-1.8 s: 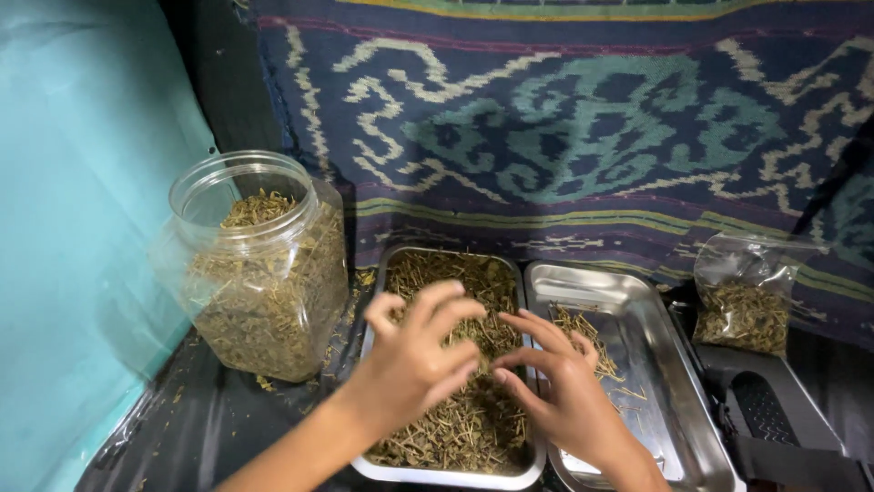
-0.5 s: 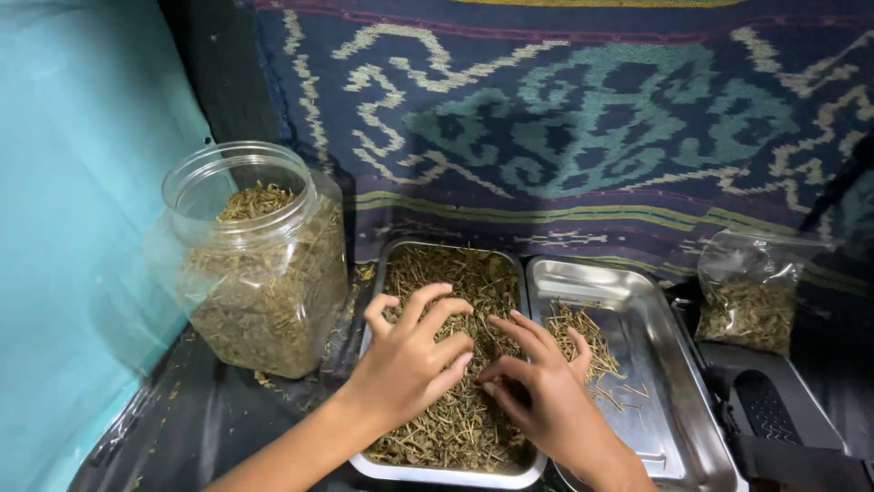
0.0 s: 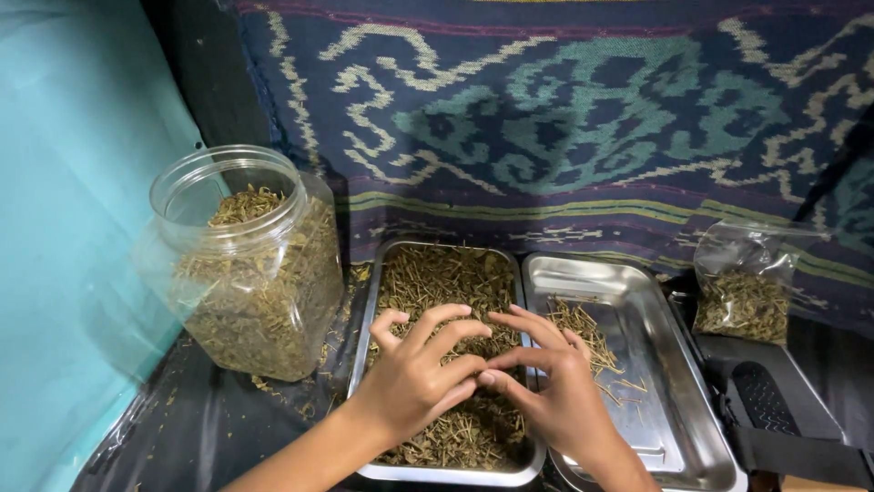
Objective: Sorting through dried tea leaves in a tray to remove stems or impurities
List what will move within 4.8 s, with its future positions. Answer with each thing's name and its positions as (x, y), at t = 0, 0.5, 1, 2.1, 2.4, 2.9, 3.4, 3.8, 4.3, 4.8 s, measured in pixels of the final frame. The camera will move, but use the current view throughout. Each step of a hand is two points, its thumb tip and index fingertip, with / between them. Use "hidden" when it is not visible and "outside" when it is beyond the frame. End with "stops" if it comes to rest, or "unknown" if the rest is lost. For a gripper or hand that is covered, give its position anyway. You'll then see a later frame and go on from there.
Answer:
small dried tea leaf piece: (483, 372) (306, 188) (300, 210) hidden hidden hidden hidden hidden hidden hidden
thin tea stem: hidden hidden hidden hidden hidden hidden (467, 377) (468, 371) (590, 323) hidden
left hand: (473, 377)/(475, 371) (305, 176)/(300, 198) (296, 188)/(300, 218) (451, 321)/(443, 322) (466, 378)/(465, 375) (460, 385)/(459, 373) (459, 376)/(452, 378) (455, 376)/(450, 371) (449, 363)/(446, 361) (458, 376)/(454, 375)
right hand: (481, 379)/(481, 375) (478, 374)/(475, 366) (481, 372)/(478, 366) (474, 388)/(471, 371) (480, 399)/(480, 395) (479, 382)/(473, 379) (472, 386)/(471, 379) (480, 378)/(475, 375) (601, 345)/(588, 326) (492, 376)/(484, 365)

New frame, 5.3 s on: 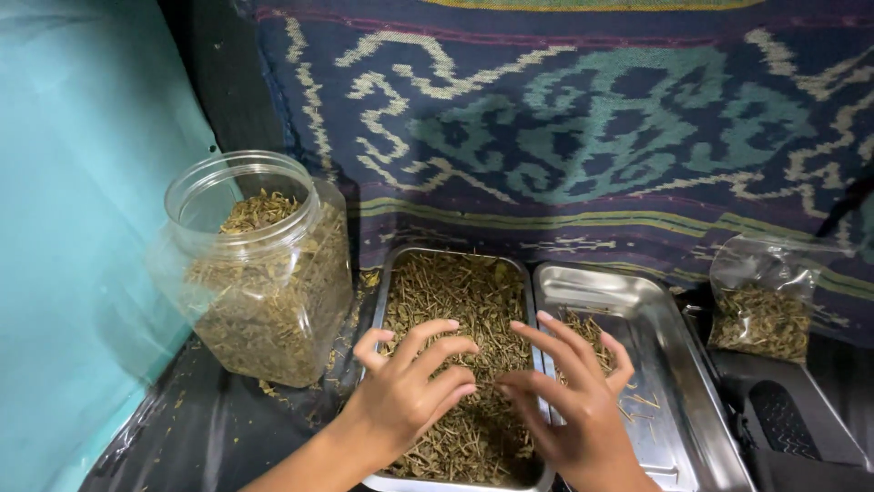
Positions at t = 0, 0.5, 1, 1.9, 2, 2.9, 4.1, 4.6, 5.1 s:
left hand: (469, 383)/(464, 384) (464, 377)/(461, 380) (480, 383)/(470, 394) (461, 418)/(459, 406) (458, 421)/(454, 410) (495, 407)/(491, 403) (230, 174)/(237, 175) (426, 321)/(443, 308) (470, 385)/(472, 374)
right hand: (510, 388)/(498, 386) (590, 348)/(586, 323) (495, 398)/(491, 397) (515, 393)/(510, 380) (505, 406)/(497, 393) (495, 411)/(487, 403) (500, 401)/(493, 385) (504, 398)/(494, 383) (514, 389)/(508, 376)

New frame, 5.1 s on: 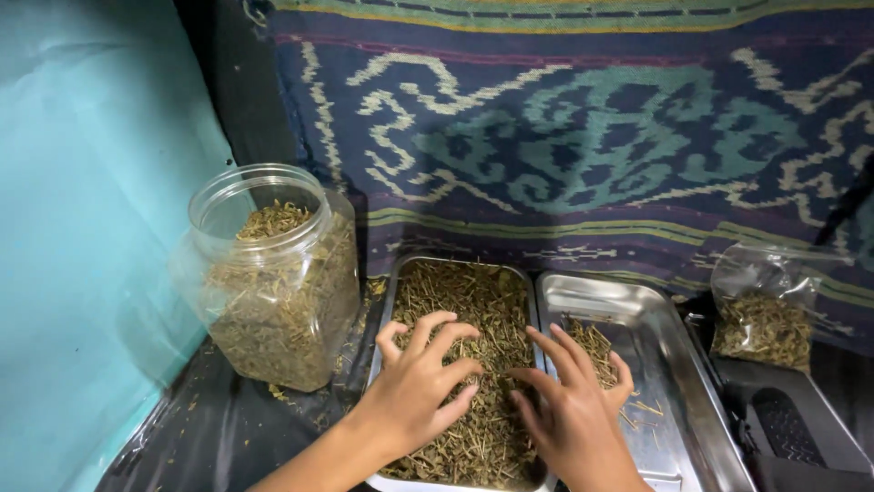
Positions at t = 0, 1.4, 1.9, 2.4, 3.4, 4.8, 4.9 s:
left hand: (473, 389)/(474, 378) (472, 410)/(469, 397) (474, 399)/(468, 395) (274, 213)/(273, 226) (429, 373)/(428, 347) (473, 417)/(468, 389) (463, 384)/(463, 371)
right hand: (515, 394)/(510, 381) (498, 410)/(495, 408) (502, 401)/(494, 399) (501, 401)/(503, 407) (507, 403)/(507, 400) (499, 403)/(498, 399) (525, 391)/(518, 379)

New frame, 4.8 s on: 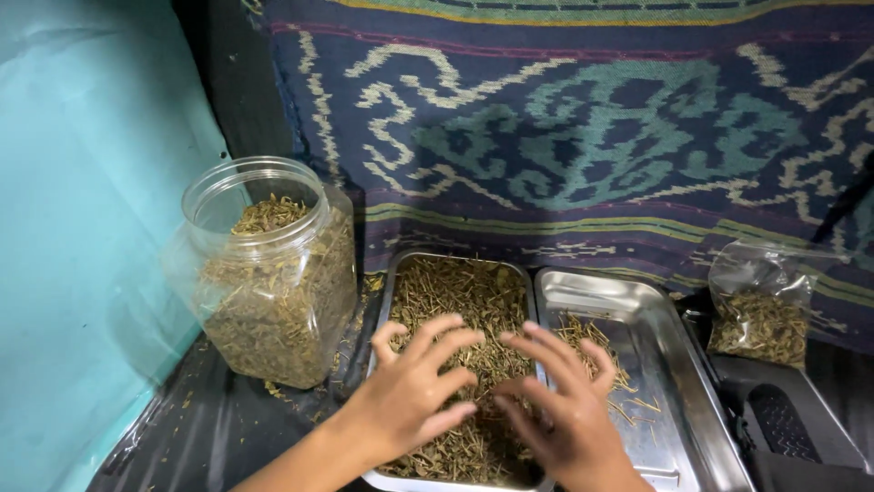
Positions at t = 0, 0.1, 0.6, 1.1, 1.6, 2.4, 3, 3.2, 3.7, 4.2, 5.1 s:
small dried tea leaf piece: hidden hidden hidden hidden hidden (488, 412) (395, 277) (290, 213) (282, 222) hidden hidden
left hand: (472, 412)/(468, 384) (464, 380)/(463, 366) (439, 343)/(437, 347) (440, 350)/(450, 342) (461, 377)/(466, 364) (486, 405)/(502, 396) (397, 282)/(359, 236) (271, 205)/(274, 222) (269, 208)/(268, 230) (457, 380)/(458, 375) (477, 414)/(477, 401)
right hand: (500, 398)/(499, 395) (526, 387)/(519, 375) (600, 358)/(599, 350) (532, 399)/(524, 382) (510, 401)/(506, 401) (491, 417)/(485, 411) (491, 409)/(491, 388) (492, 409)/(490, 389) (496, 402)/(488, 387) (507, 399)/(500, 380) (485, 423)/(478, 401)

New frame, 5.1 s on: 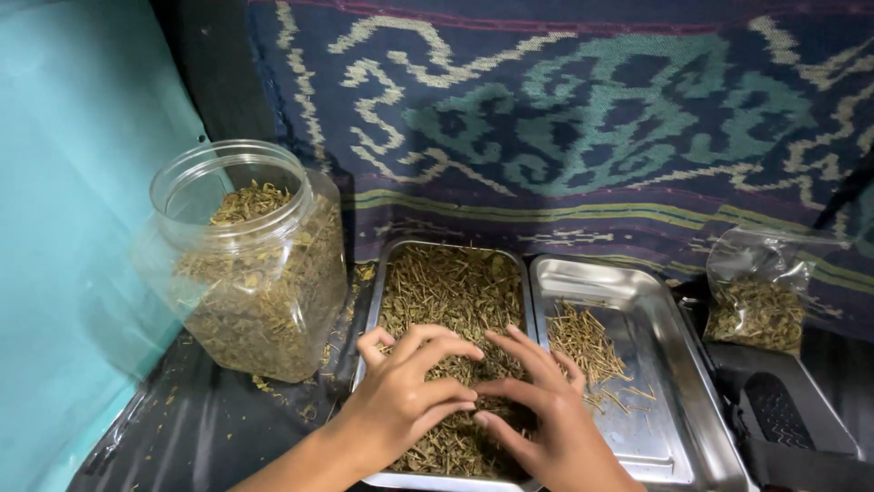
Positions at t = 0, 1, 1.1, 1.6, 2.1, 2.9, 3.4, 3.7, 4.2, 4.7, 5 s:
small dried tea leaf piece: hidden hidden hidden hidden hidden hidden hidden (488, 403) (484, 412) (264, 197) hidden
left hand: (468, 410)/(468, 398) (453, 385)/(455, 380) (451, 382)/(453, 381) (451, 385)/(456, 384) (445, 374)/(449, 371) (452, 378)/(450, 375) (457, 387)/(458, 381) (489, 407)/(490, 397) (476, 414)/(479, 411) (260, 190)/(246, 199) (201, 182)/(220, 196)
right hand: (476, 419)/(468, 397) (499, 392)/(490, 379) (491, 399)/(482, 382) (487, 408)/(483, 407) (511, 385)/(506, 387) (516, 381)/(510, 386) (512, 382)/(506, 382) (486, 407)/(480, 401) (481, 412)/(483, 406) (484, 397)/(478, 385) (478, 404)/(475, 385)

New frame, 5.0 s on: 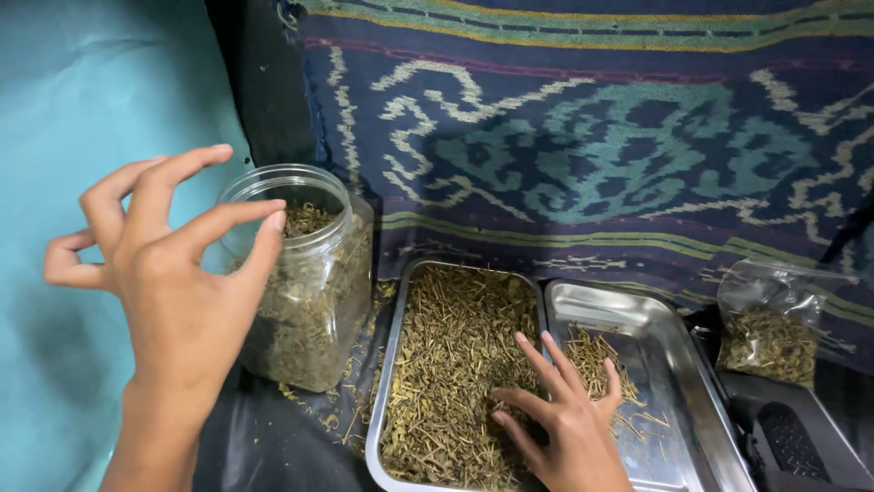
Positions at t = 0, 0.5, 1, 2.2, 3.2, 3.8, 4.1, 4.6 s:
thin tea stem: hidden hidden hidden (505, 387) (507, 401) (501, 409) (568, 361) hidden
left hand: (265, 202)/(282, 214) (461, 383)/(461, 375) (462, 409)/(467, 402) (465, 398)/(465, 387) (491, 417)/(495, 399) (488, 406)/(494, 402) (475, 399)/(483, 395) (473, 402)/(485, 388)
right hand: (494, 420)/(491, 401) (515, 407)/(508, 401) (512, 411)/(507, 401) (512, 403)/(505, 392) (514, 409)/(511, 402) (509, 417)/(508, 407) (572, 377)/(569, 362) (592, 365)/(591, 354)

